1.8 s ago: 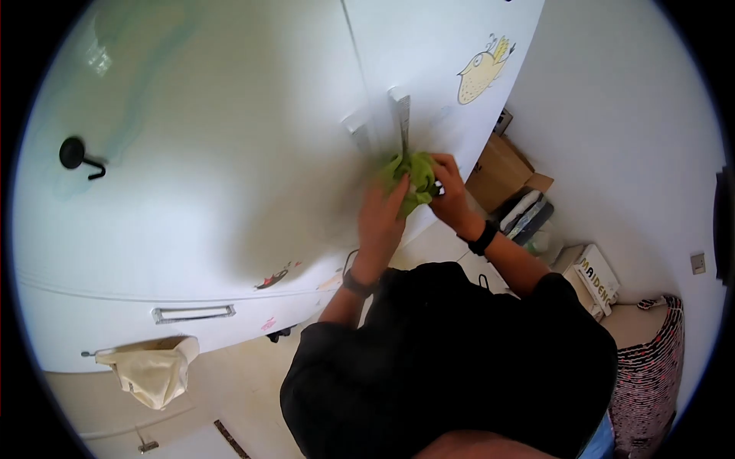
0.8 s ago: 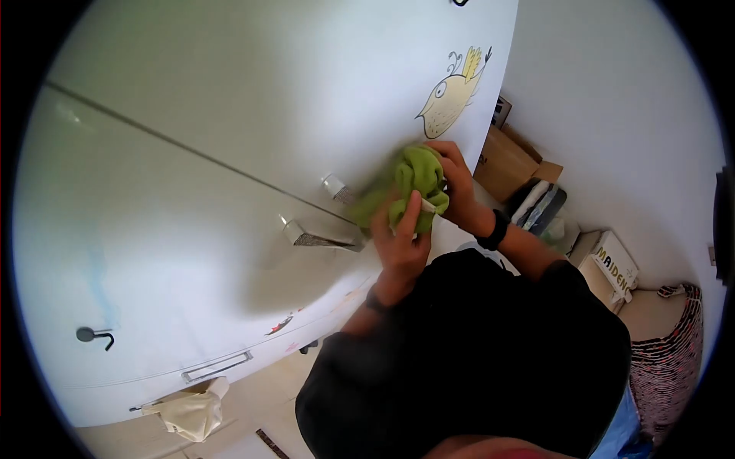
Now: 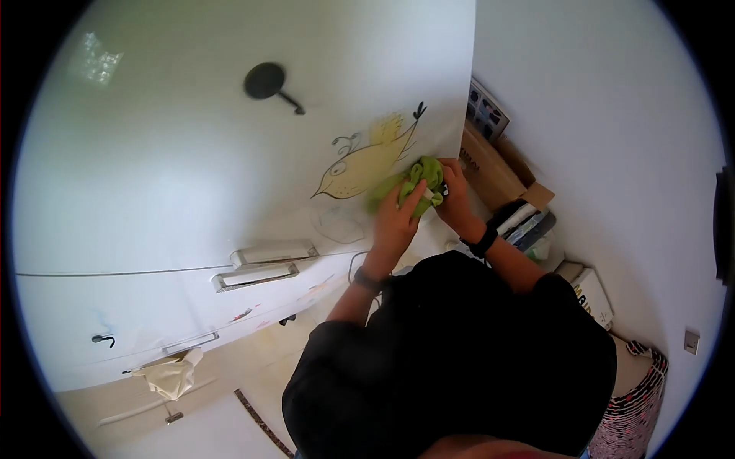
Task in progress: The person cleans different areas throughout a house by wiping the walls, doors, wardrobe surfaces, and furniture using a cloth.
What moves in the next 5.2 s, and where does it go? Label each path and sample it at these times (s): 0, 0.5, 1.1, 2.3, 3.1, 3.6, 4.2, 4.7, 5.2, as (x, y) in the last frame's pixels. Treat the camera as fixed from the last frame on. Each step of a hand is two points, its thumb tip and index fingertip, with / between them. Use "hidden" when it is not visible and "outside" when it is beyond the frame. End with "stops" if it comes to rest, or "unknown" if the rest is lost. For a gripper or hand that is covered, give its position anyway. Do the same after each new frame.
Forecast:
green cleaning cloth: (418, 181) (484, 88) (464, 140) (378, 203) (371, 211) (349, 218) (415, 190) (428, 269) (561, 335)
left hand: (416, 206)/(425, 179) (486, 122)/(502, 84) (473, 165)/(482, 136) (380, 225)/(377, 199) (373, 227)/(374, 211) (346, 233)/(345, 221) (411, 208)/(417, 194) (422, 276)/(424, 262) (554, 339)/(563, 332)
right hand: (423, 186)/(429, 166) (481, 90)/(484, 64) (471, 138)/(461, 124) (389, 210)/(394, 185) (377, 214)/(385, 195) (352, 213)/(355, 199) (423, 192)/(429, 182) (438, 276)/(440, 263) (560, 342)/(566, 334)

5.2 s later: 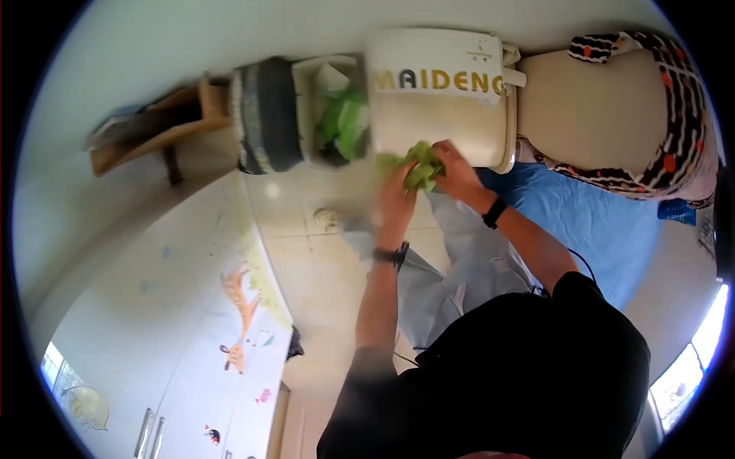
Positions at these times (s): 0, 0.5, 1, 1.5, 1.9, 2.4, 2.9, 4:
green cleaning cloth: (420, 166) (427, 140) (453, 117) (477, 151) (431, 154) (458, 151) (494, 143) (420, 152)
left hand: (415, 186)/(414, 163) (434, 160)/(427, 145) (441, 123)/(441, 113) (472, 156)/(472, 150) (430, 163)/(422, 152) (449, 153)/(448, 144) (486, 143)/(486, 143) (414, 157)/(412, 154)
right hand: (435, 174)/(431, 153) (447, 153)/(439, 138) (463, 122)/(457, 111) (487, 150)/(482, 144) (445, 155)/(443, 153) (475, 151)/(471, 148) (503, 140)/(501, 138) (428, 148)/(427, 147)

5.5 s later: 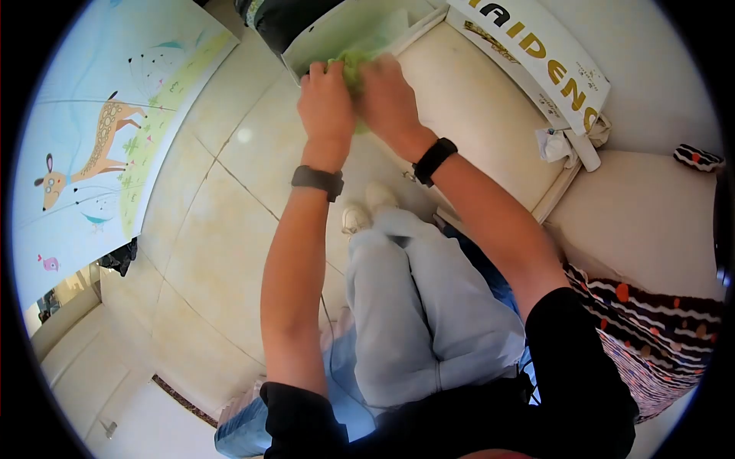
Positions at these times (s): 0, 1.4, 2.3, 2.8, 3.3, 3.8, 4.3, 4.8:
green cleaning cloth: (351, 76) (512, 198) (481, 198) hidden hidden hidden hidden hidden
left hand: (336, 83)/(341, 67) (504, 190)/(511, 184) (470, 184)/(471, 179) unknown
right hand: (363, 90)/(364, 73) (521, 202)/(524, 186) (491, 208)/(491, 188) unknown

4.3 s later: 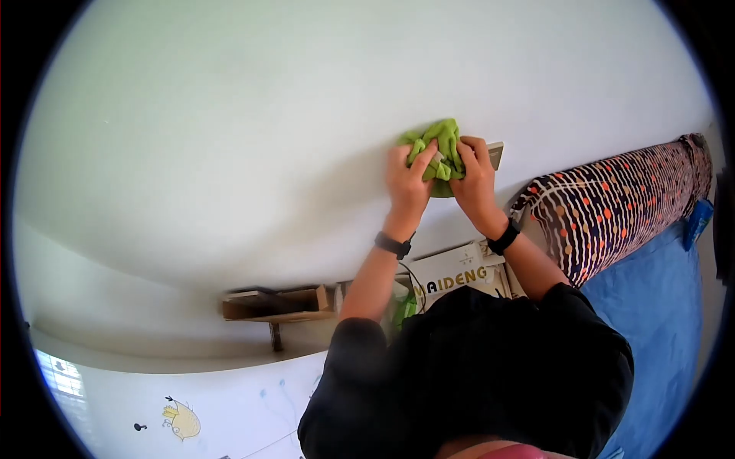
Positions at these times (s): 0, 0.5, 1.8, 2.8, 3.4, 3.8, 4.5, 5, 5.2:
green cleaning cloth: (436, 155) (454, 195) (308, 188) (480, 306) (466, 316) (458, 333) (350, 431) (239, 458) (204, 441)
left hand: (430, 165)/(435, 142) (443, 205)/(449, 185) (316, 193)/(299, 182) (471, 309)/(474, 298) (464, 325)/(462, 312) (452, 337)/(453, 333) (351, 439)/(343, 430) outside (212, 450)/(195, 445)
right hand: (455, 167)/(454, 141) (464, 206)/(462, 183) (333, 202)/(315, 177) (489, 310)/(484, 299) (474, 325)/(471, 313) (465, 339)/(460, 331) (359, 430)/(349, 426) (255, 454)/(236, 450) (219, 436)/(205, 435)

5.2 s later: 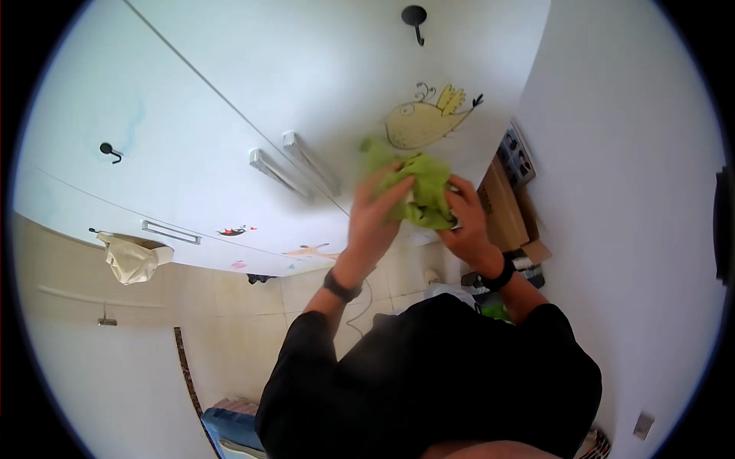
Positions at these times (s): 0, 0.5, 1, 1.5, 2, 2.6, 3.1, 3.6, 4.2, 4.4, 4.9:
green cleaning cloth: (416, 187) (411, 162) (483, 101) (498, 152) (518, 107) (475, 160) (368, 210) (247, 233) (261, 219) (240, 226) (230, 209)
left hand: (394, 203)/(410, 176) (405, 180)/(412, 162) (479, 113)/(497, 93) (503, 170)/(520, 156) (531, 129)/(548, 114) (463, 178)/(478, 168) (359, 223)/(366, 214) (250, 241)/(242, 232) (257, 231)/(254, 220) (238, 237)/(233, 226) (228, 221)/(219, 211)
right hand: (435, 217)/(435, 191) (427, 175)/(425, 158) (487, 120)/(498, 102) (503, 160)/(501, 149) (504, 139)/(514, 120) (477, 172)/(493, 158) (371, 216)/(377, 202) (258, 242)/(250, 228) (275, 233)/(271, 217) (258, 238)/(251, 222) (249, 223)/(243, 206)

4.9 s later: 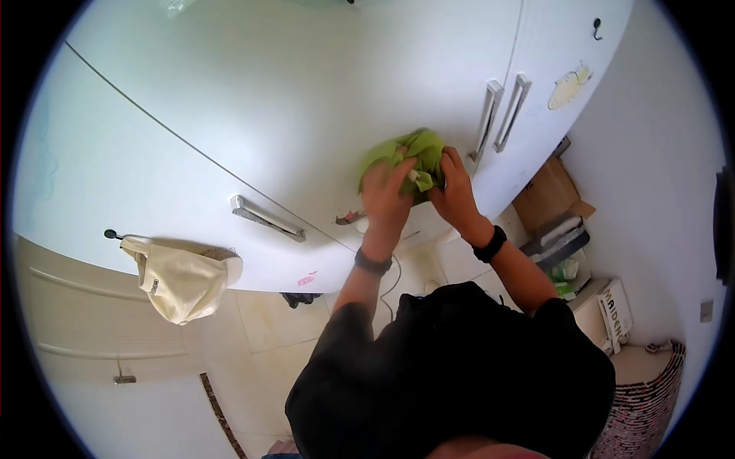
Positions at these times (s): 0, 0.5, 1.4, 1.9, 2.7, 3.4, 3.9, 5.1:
green cleaning cloth: (409, 162) (352, 236) (259, 235) (283, 240) (300, 231) (366, 215) (330, 249) (200, 291)
left hand: (402, 180)/(410, 159) (347, 247)/(349, 232) (257, 247)/(239, 239) (279, 253)/(267, 243) (285, 252)/(276, 241) (359, 230)/(362, 216) (324, 265)/(324, 247) (200, 297)/(188, 288)
right hand: (431, 180)/(431, 156) (386, 254)/(377, 229) (271, 246)/(264, 226) (292, 248)/(288, 230) (305, 239)/(316, 216) (368, 224)/(370, 209) (344, 253)/(334, 241) (211, 299)/(204, 287)

